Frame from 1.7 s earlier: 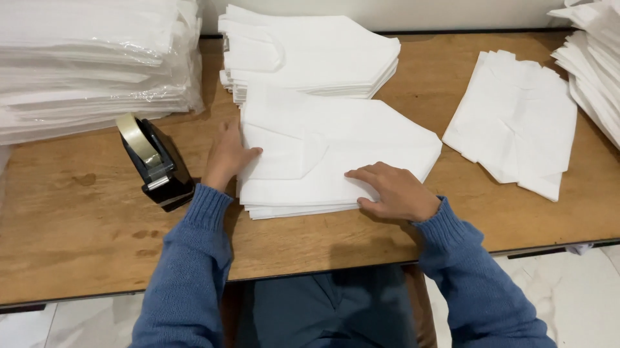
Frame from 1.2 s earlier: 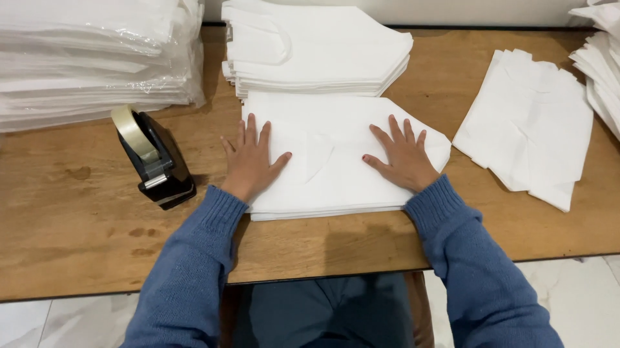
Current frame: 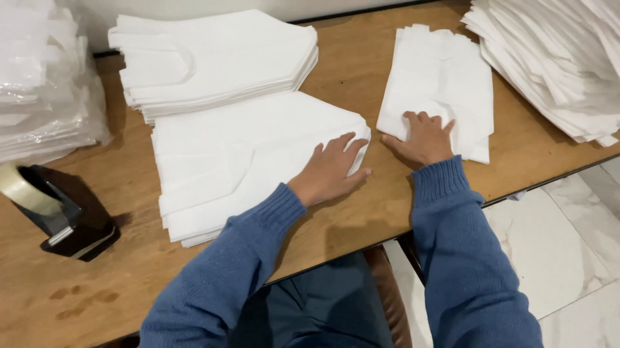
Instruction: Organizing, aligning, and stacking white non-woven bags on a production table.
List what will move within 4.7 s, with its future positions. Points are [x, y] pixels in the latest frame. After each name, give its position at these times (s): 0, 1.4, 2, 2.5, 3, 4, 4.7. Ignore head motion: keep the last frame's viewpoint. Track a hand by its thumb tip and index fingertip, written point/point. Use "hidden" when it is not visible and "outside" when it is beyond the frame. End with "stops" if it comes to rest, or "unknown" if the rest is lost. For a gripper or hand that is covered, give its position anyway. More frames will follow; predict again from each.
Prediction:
white non-woven bag: [439, 87] [427, 34] [253, 150] [253, 155] [253, 155] hidden hidden
white non-woven bag: hidden [431, 120] [431, 120] [431, 120] [454, 111] [209, 177] [228, 160]
left hand: [366, 172]/[364, 142] [314, 118]/[309, 98] [175, 173]/[161, 157] [192, 164]/[167, 151] [350, 189]/[338, 169] [171, 170]/[140, 132] [175, 170]/[151, 151]
right hand: [385, 134]/[404, 116] [475, 83]/[465, 77] [332, 172]/[319, 165] [375, 146]/[380, 119] [426, 153]/[428, 144] [334, 131]/[345, 102] [351, 126]/[359, 108]

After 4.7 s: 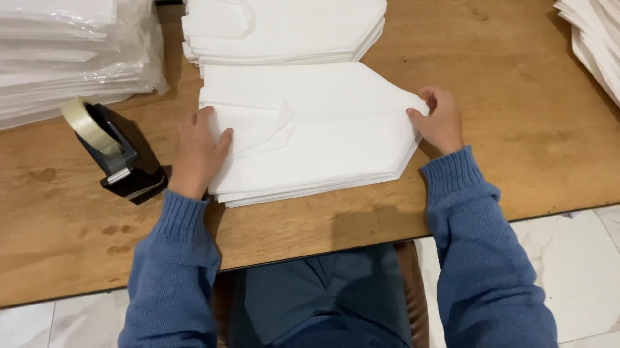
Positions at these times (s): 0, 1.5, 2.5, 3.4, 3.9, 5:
white non-woven bag: [305, 126] [315, 117] [313, 121] [312, 121] stops
left hand: [228, 131]/[206, 109] [387, 145]/[393, 117] [388, 155]/[389, 119] [390, 156]/[390, 120] [392, 155]/[392, 121] [382, 154]/[391, 116]
right hand: [410, 111]/[422, 93] [419, 99]/[424, 94] [418, 114]/[425, 104] [429, 106]/[438, 90] [425, 102]/[428, 98] [420, 112]/[427, 103]

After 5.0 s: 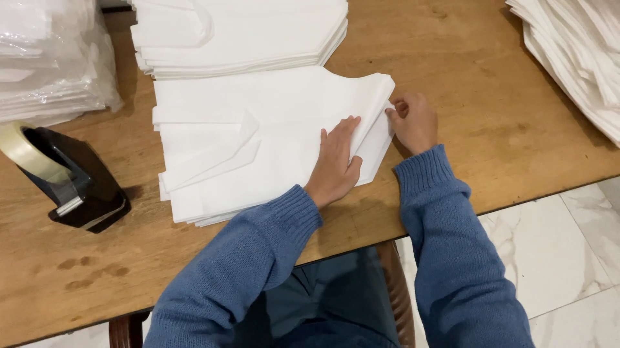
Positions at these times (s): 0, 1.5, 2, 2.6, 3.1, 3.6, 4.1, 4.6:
stack of white non-woven bags: [269, 143] [271, 143] [271, 144] [272, 145] [276, 140] [281, 148] [271, 152] [253, 113]
left hand: [352, 159]/[359, 119] [365, 169]/[364, 125] [357, 164]/[361, 124] [369, 171]/[366, 129] [273, 104]/[246, 71] [207, 138]/[159, 116] [185, 139]/[164, 123] [178, 153]/[125, 99]
right hand: [388, 113]/[395, 103] [401, 99]/[392, 88] [391, 113]/[392, 109] [407, 93]/[406, 89] [378, 105]/[396, 90] [384, 112]/[389, 100] [401, 100]/[413, 81] [400, 108]/[414, 76]

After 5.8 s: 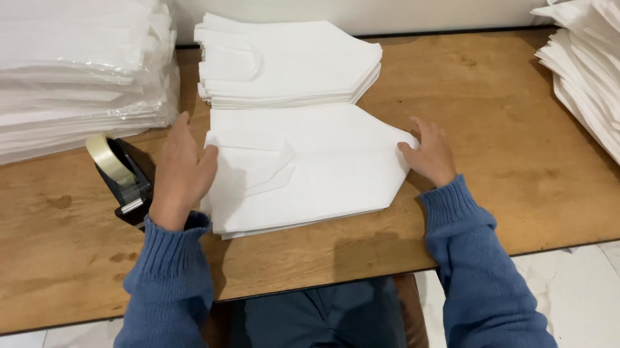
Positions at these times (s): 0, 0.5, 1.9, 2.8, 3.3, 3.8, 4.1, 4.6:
white non-woven bag: hidden outside outside [303, 163] [302, 165] [323, 144] stops
left hand: [216, 148]/[191, 117] [529, 106]/[524, 76] outside [218, 100]/[205, 91] [237, 122]/[213, 98] [353, 48]/[330, 13] [546, 94]/[537, 62] outside
right hand: [401, 146]/[411, 120] [542, 114]/[563, 84] outside [348, 114]/[354, 100] [346, 119]/[350, 110] [391, 93]/[398, 78] [606, 55]/outside outside

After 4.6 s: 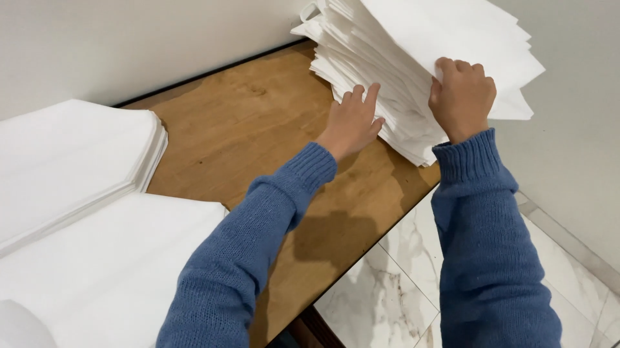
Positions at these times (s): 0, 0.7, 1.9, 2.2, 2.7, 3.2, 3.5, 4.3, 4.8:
white non-woven bag: [455, 39] [157, 98] [77, 292] [65, 298] [65, 298] [65, 298] [65, 298] [65, 298] hidden
white non-woven bag: hidden [392, 49] [392, 49] [392, 49] [392, 49] [392, 49] [445, 41] [30, 259] outside
left hand: [382, 117]/[375, 85] outside/[26, 89] outside outside [55, 260]/[23, 263] [331, 140]/[330, 126] [375, 120]/[372, 109] [7, 145]/outside outside
right hand: [439, 78]/[443, 66] [258, 92]/[247, 64] outside outside [153, 292]/[147, 287] [388, 75]/[404, 50] [404, 83]/[417, 64] [174, 249]/[176, 200] [203, 218]/[210, 187]

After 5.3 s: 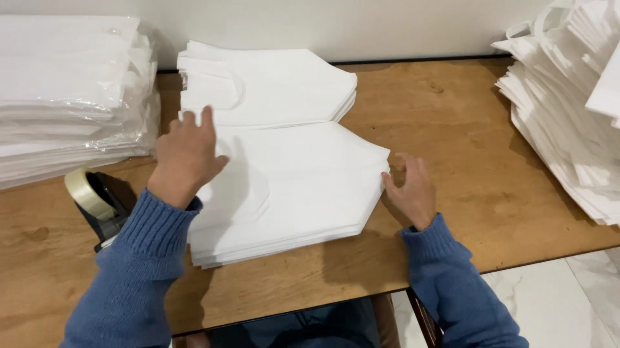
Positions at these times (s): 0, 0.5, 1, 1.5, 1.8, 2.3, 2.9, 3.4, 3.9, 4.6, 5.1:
stack of white non-woven bags: [281, 195] [281, 195] [281, 195] [281, 195] [281, 195] [281, 195] [260, 196] [259, 206] [248, 228] [334, 111] [217, 43]
white non-woven bag: [608, 87] [608, 87] outside [431, 80] [312, 88] [283, 183] [277, 180] [282, 184] [298, 179] hidden hidden
left hand: [226, 161]/[208, 112] [487, 165]/[484, 137] [522, 145]/[549, 71] unknown
right hand: [386, 174]/[400, 154] [587, 134]/outside outside [512, 138]/[618, 195] [419, 138]/[467, 111] [371, 167]/[388, 139] [358, 157]/[368, 161] [354, 180]/[366, 158] [264, 273]/[251, 224] [421, 89]/[435, 97] [335, 53]/[345, 56]

